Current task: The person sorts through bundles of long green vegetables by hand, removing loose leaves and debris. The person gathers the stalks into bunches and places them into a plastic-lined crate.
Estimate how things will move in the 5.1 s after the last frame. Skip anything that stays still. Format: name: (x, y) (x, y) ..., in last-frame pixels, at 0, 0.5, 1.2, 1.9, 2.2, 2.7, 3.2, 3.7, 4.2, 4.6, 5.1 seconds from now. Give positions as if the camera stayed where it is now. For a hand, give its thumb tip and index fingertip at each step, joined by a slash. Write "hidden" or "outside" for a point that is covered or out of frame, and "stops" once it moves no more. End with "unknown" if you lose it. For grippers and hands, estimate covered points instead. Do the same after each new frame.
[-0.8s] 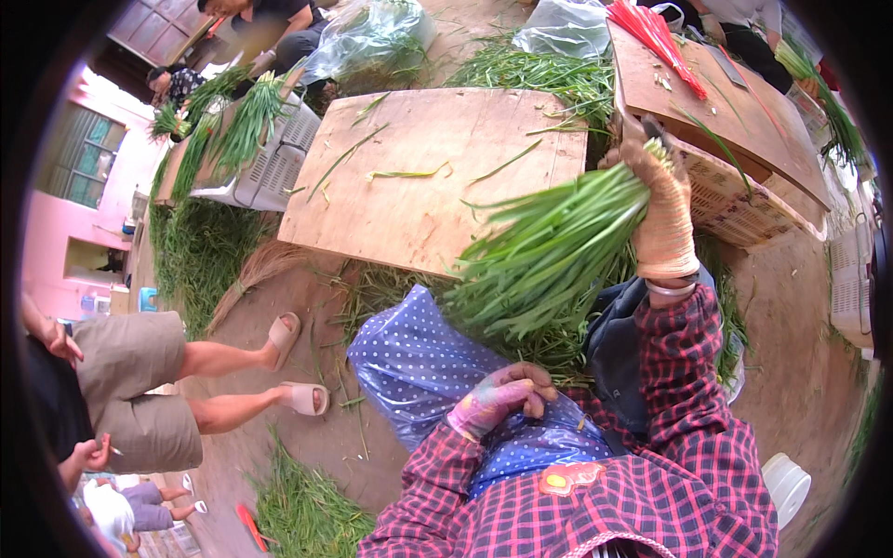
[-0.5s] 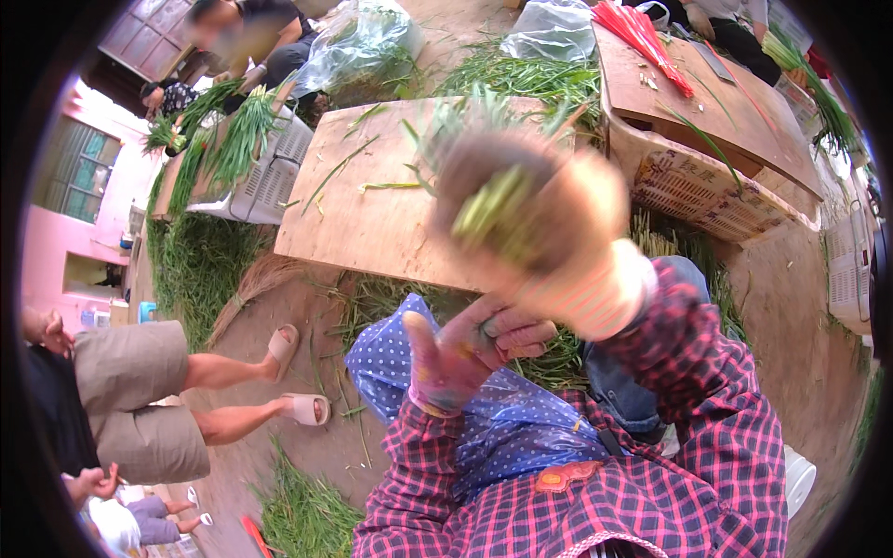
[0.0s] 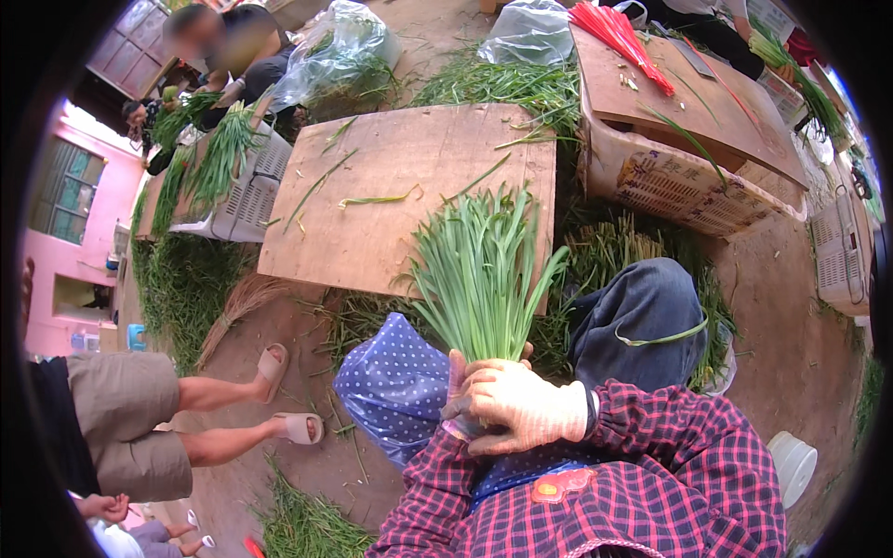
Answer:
bunch of trimmed green chives with pale stems: (486, 296) (479, 305) (502, 269) (550, 259) (749, 132) (675, 73) (687, 88) stops
bunch of untrimmed green chives with yellowish ends: hidden hidden hidden hidden hidden hidden hidden hidden (690, 327) (702, 334) (674, 299)
left hand: (464, 350)/(510, 333) (492, 362)/(512, 352) (544, 371)/(510, 340) (529, 392)/(525, 352) (469, 346)/(512, 338) (470, 347)/(492, 343) (460, 352)/(460, 338) (474, 362)/(453, 339) (423, 336)/(430, 331) (636, 247)/(654, 240) (683, 347)/(682, 356)
right hand: (477, 448)/(454, 412) (523, 361)/(548, 348) (498, 350)/(501, 327) (540, 324)/(529, 295) (741, 152)/(716, 141) (694, 98)/(720, 97) (724, 292)/(726, 289) (672, 376)/(698, 363) (681, 370)/(688, 369) (702, 359)/(694, 358) (652, 370)/(662, 372)

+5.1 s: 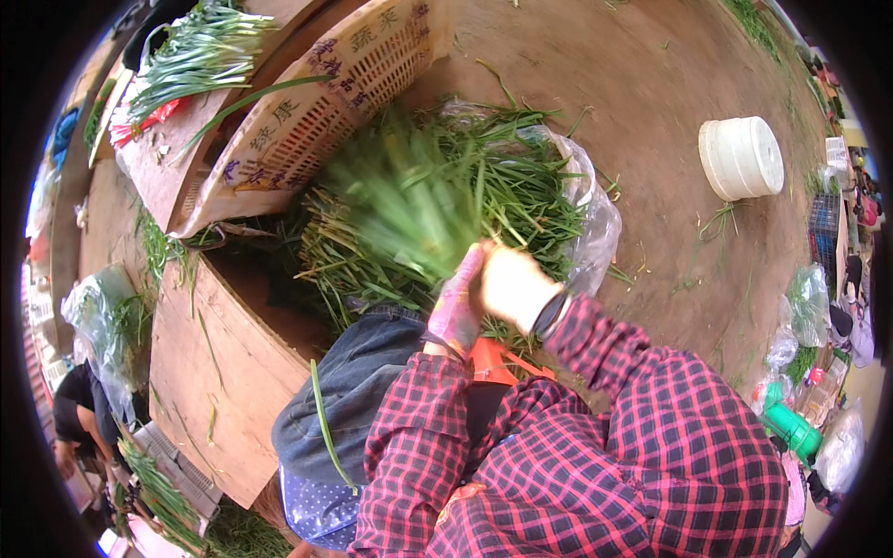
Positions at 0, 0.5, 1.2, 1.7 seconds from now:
left hand: (472, 250)/(490, 245) (437, 253)/(453, 257) (431, 252)/(450, 256) (422, 252)/(447, 241)
right hand: (477, 288)/(493, 272) (525, 203)/(541, 191) (462, 215)/(476, 245) (443, 235)/(454, 248)

